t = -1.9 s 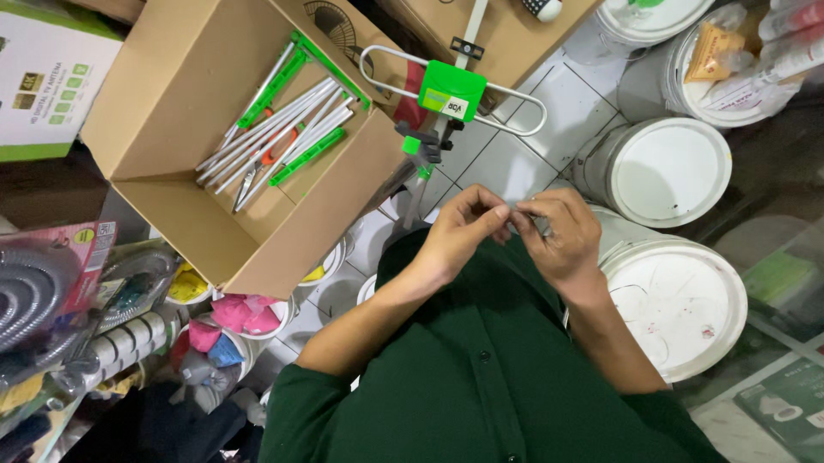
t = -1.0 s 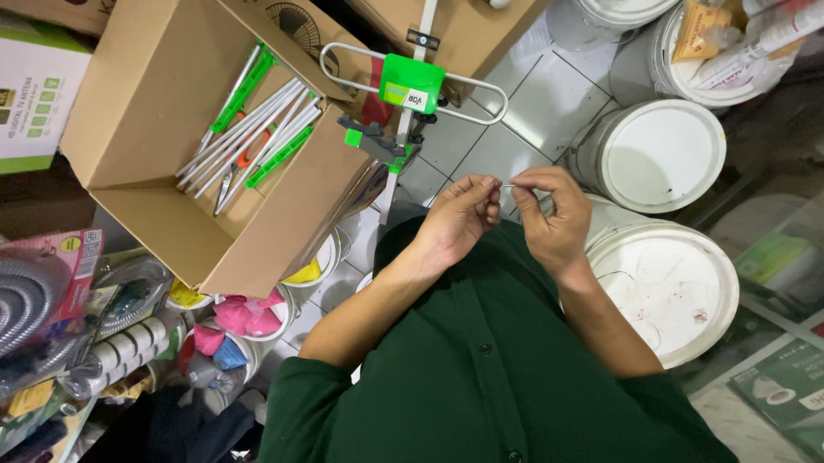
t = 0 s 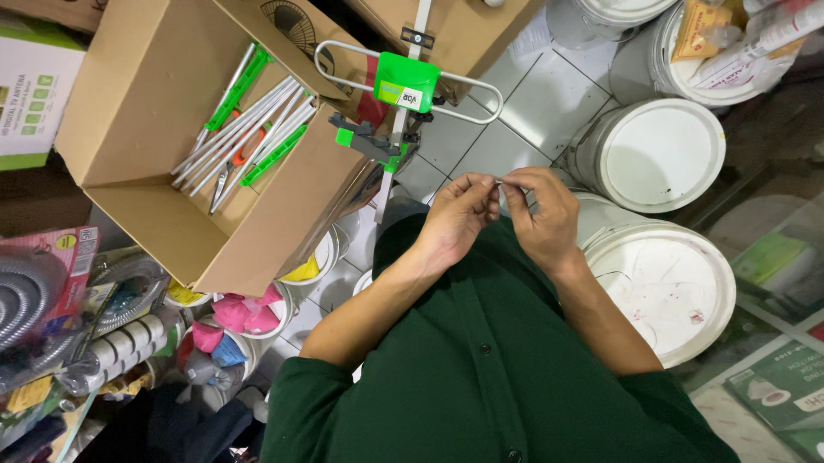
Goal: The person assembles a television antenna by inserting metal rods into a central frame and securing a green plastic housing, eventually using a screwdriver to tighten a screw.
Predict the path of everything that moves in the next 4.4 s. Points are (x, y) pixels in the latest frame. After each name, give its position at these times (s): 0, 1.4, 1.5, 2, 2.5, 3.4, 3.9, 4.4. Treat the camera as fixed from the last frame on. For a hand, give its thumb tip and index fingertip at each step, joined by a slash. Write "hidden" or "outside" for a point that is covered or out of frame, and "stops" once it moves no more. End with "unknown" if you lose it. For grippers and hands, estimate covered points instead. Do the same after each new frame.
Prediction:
TV antenna frame with green housing: (406, 84) (401, 78) (401, 77) (395, 79) stops
small metal screw: (498, 181) hidden hidden hidden hidden (395, 153) hidden hidden
left hand: (484, 180)/(491, 186) (387, 178)/(387, 175) (384, 178)/(385, 174) (383, 176)/(385, 172) (384, 176)/(384, 173) (385, 178)/(385, 176) (383, 175)/(375, 169) (388, 163)/(381, 155)
right hand: (504, 181)/(510, 178) (416, 164)/(418, 159) (416, 164)/(418, 159) (409, 163)/(415, 161) stops

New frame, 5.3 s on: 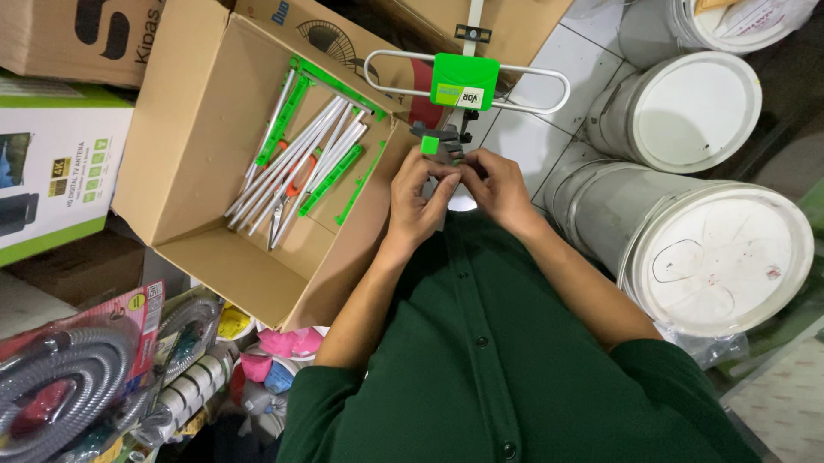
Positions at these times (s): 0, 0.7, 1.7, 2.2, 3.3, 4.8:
TV antenna frame with green housing: (463, 82) (462, 85) (470, 82) (490, 66) (529, 52) (557, 62)
left hand: (456, 176)/(451, 172) (435, 205)/(429, 205) (449, 191)/(447, 194) (462, 207)/(456, 209) (504, 224)/(493, 218) (538, 242)/(531, 236)
right hand: (461, 170)/(463, 161) (464, 169)/(463, 167) (471, 167)/(471, 163) (500, 171)/(504, 170) (563, 175)/(549, 155) (591, 194)/(595, 174)

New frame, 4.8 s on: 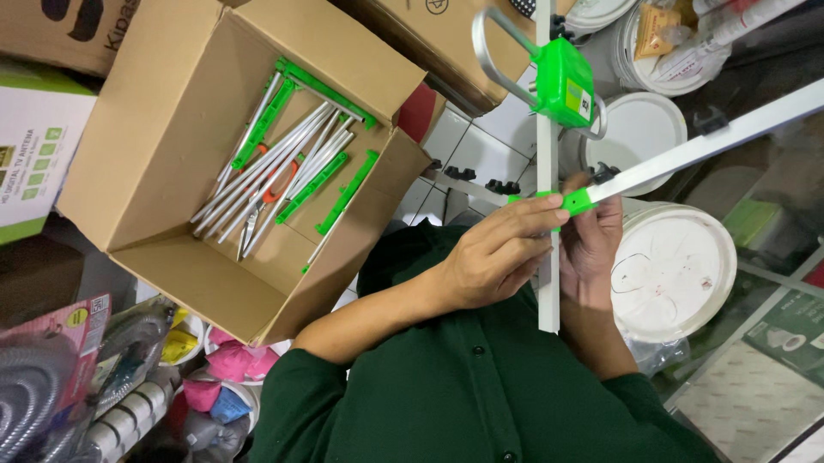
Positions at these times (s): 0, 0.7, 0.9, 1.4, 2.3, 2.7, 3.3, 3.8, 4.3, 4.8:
TV antenna frame with green housing: (564, 85) (559, 90) (559, 96) (555, 93) (542, 86) (541, 89) (536, 87) (529, 90) (526, 89) (517, 73)
left hand: (548, 246)/(548, 239) (540, 251)/(534, 248) (541, 257)/(533, 252) (535, 253)/(527, 250) (525, 246)/(518, 242) (520, 245)/(512, 241) (517, 241)/(508, 238) (504, 235)/(495, 232) (499, 230)/(493, 225) (493, 219)/(486, 215)
right hand: (585, 206)/(586, 188) (589, 211)/(589, 207) (588, 219)/(583, 196) (578, 217)/(571, 188) (564, 197)/(561, 190) (555, 206)/(565, 197) (554, 205)/(556, 195) (545, 206)/(536, 181) (538, 201)/(531, 176) (515, 212)/(525, 192)

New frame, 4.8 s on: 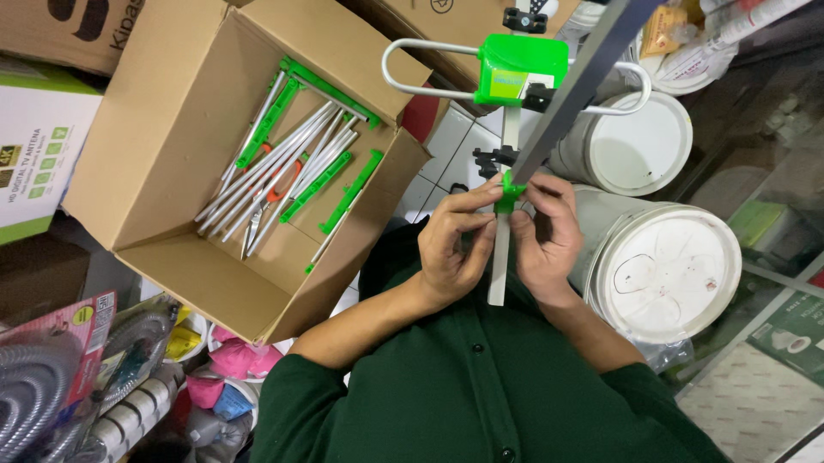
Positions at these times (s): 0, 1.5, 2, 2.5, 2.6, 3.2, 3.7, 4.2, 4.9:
TV antenna frame with green housing: (520, 72) (512, 83) stops
left hand: (495, 219)/(488, 216) (476, 192)/(479, 187) (483, 194)/(478, 187) (484, 193)/(481, 188) (485, 194)/(481, 189) (485, 190)/(483, 187) (485, 192)/(487, 181) (483, 197)/(479, 172) (479, 197)/(472, 166)
right hand: (517, 213)/(527, 192) (492, 199)/(516, 183) stops

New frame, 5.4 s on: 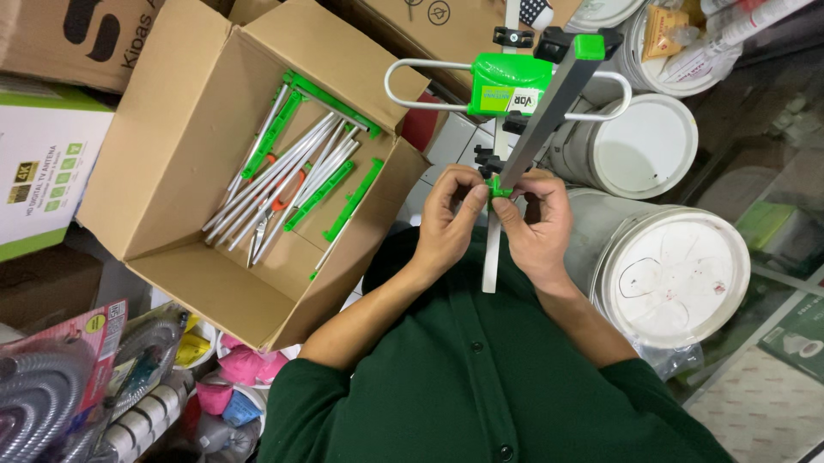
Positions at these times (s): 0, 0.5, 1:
left hand: (486, 188)/(484, 186) (485, 193)/(481, 193) (487, 194)/(484, 169)

